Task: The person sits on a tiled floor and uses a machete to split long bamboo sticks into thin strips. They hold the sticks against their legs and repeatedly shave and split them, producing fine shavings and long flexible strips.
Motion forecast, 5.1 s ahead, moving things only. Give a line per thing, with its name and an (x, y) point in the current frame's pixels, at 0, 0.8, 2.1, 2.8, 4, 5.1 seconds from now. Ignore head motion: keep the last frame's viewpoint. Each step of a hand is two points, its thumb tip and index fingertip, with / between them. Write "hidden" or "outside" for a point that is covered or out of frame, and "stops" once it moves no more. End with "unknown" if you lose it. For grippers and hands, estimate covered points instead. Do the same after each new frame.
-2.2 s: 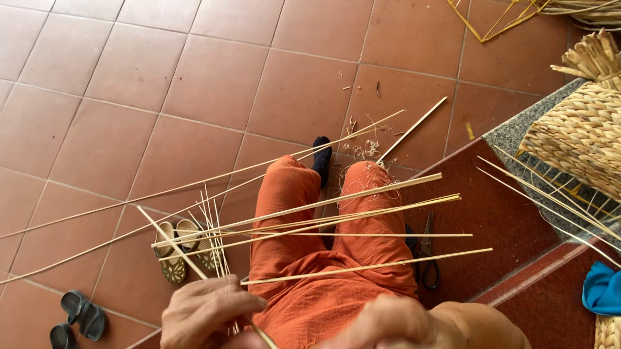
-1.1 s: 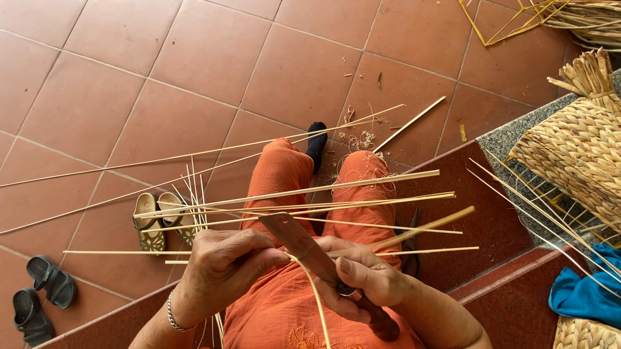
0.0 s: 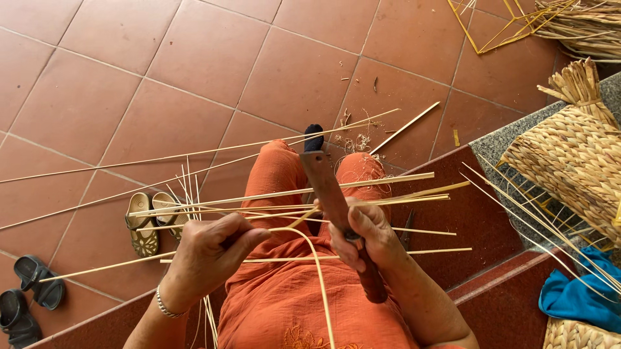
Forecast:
machete with dark wooden handle: (342, 223) (356, 167) (323, 173) (331, 165) (341, 139) (312, 234)
long flexible bamboo strip: (262, 231) (268, 191) (300, 147) (285, 146) (280, 137) (323, 225)
left hand: (263, 234)/(252, 239) (269, 194)/(248, 201) (299, 149)/(283, 156) (277, 150)/(268, 155) (282, 131)/(268, 138) (274, 224)/(253, 225)
right hand: (356, 210)/(321, 209) (365, 144)/(339, 146) (327, 149)/(313, 170) (339, 146)/(314, 151) (341, 105)/(314, 106) (331, 224)/(291, 231)

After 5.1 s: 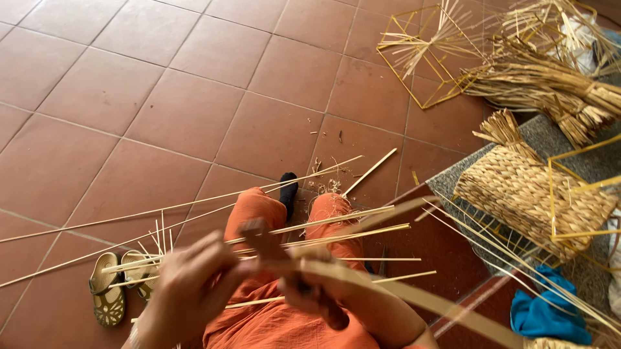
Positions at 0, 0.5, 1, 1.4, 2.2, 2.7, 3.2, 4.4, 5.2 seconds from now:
machete with dark wooden handle: (289, 271) (299, 265) (310, 259) (319, 253) (323, 209) (324, 195) (254, 237) (303, 223) (310, 238)
long flexible bamboo strip: (301, 266) (591, 336) (281, 333) (250, 287) (254, 265) outside outside outside (79, 193)
thin curved bamboo strip: hidden hidden hidden hidden (345, 162) (338, 151) (150, 138) hidden hidden
left hand: (253, 264)/(232, 267) (219, 295)/(189, 301) unknown

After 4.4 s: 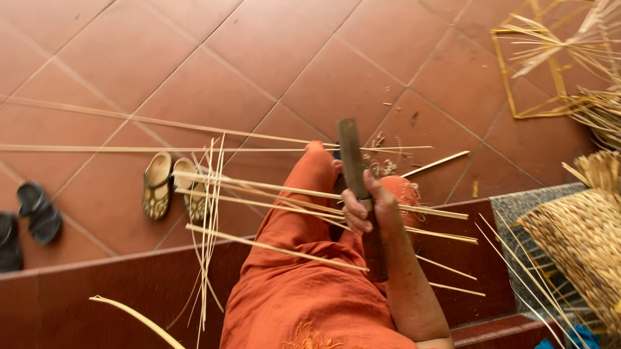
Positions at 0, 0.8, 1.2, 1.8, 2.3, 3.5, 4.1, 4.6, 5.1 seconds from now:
machete with dark wooden handle: (361, 196) (365, 213) (364, 231) (374, 233) (391, 245) (389, 247) (385, 246) (382, 247) (377, 247)
long flexible bamboo strip: (141, 318) (171, 92) (193, 113) (290, 164) (305, 181) (293, 181) (288, 177) (284, 173) (274, 155)
right hand: (373, 170)/(338, 164) (380, 189)/(342, 176) (383, 218)/(347, 187) (388, 221)/(357, 215) (413, 235)/(373, 211) (411, 237)/(376, 210) (406, 233)/(368, 208) (404, 231)/(364, 208) (398, 229)/(360, 210)

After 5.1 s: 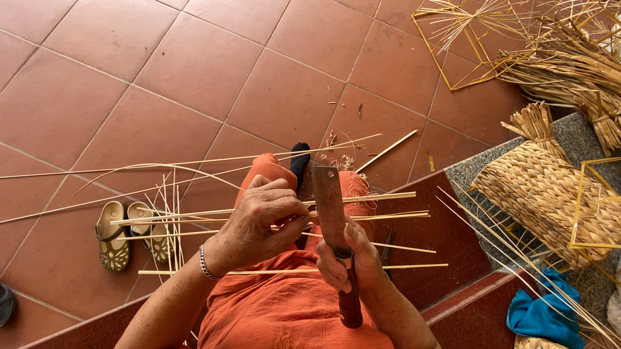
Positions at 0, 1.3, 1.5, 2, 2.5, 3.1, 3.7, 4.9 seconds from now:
long flexible bamboo strip: (218, 178) (223, 186) (223, 186) (223, 186) (224, 186) (223, 187) (223, 187) (200, 204)

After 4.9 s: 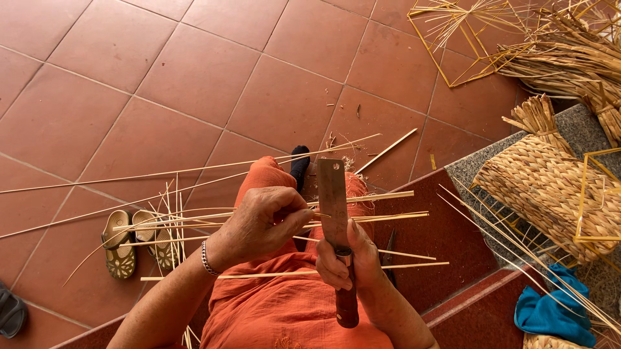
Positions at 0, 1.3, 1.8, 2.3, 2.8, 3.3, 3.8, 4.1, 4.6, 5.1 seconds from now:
machete with dark wooden handle: (338, 240) (337, 237) (334, 240) (331, 240) (329, 232) (332, 238) (327, 237) (324, 235) stops
long flexible bamboo strip: (199, 210) (204, 222) (184, 226) (183, 228) (183, 232) (182, 228) (180, 228) (180, 232) (195, 235) (194, 241)
left hand: (311, 215)/(301, 215) (300, 216)/(296, 213) (306, 217)/(298, 217) (307, 221)/(297, 222) (306, 214)/(299, 213) (303, 214)/(291, 215) (305, 213)/(289, 217) (304, 212)/(289, 214) (292, 213)/(285, 214) (294, 216)/(286, 221)
right hand: (357, 219)/(313, 214) (355, 217)/(310, 209) (351, 215)/(306, 211) (348, 217)/(306, 217) (349, 212)/(310, 211) (350, 214)/(309, 216) (343, 214)/(300, 211) (342, 213)/(302, 212) (344, 209)/(300, 205) (338, 211)/(298, 213)

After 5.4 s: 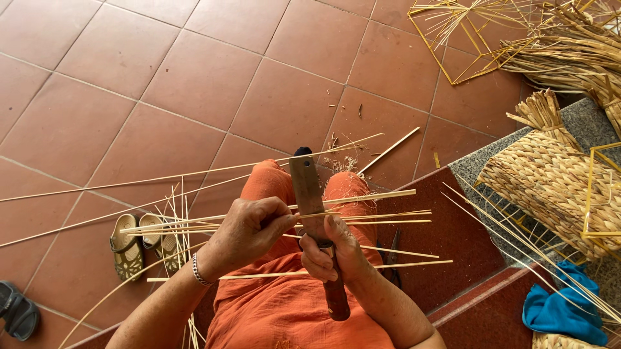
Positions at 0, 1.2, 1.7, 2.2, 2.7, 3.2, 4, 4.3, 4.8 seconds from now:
machete with dark wooden handle: (319, 236) hidden (372, 316) (308, 335) (327, 319) (354, 235) (372, 201) (323, 238) (310, 233)
long flexible bamboo strip: (202, 244) (150, 322) (279, 334) (252, 330) (263, 314) (208, 263) (197, 241) (207, 242) (207, 243)
left hand: (296, 218)/(289, 222) outside (282, 340)/(243, 332) (288, 346)/(252, 337) (274, 325)/(250, 313) (266, 261)/(248, 258) (267, 221)/(246, 221) (280, 222)/(259, 223) (282, 223)/(266, 223)

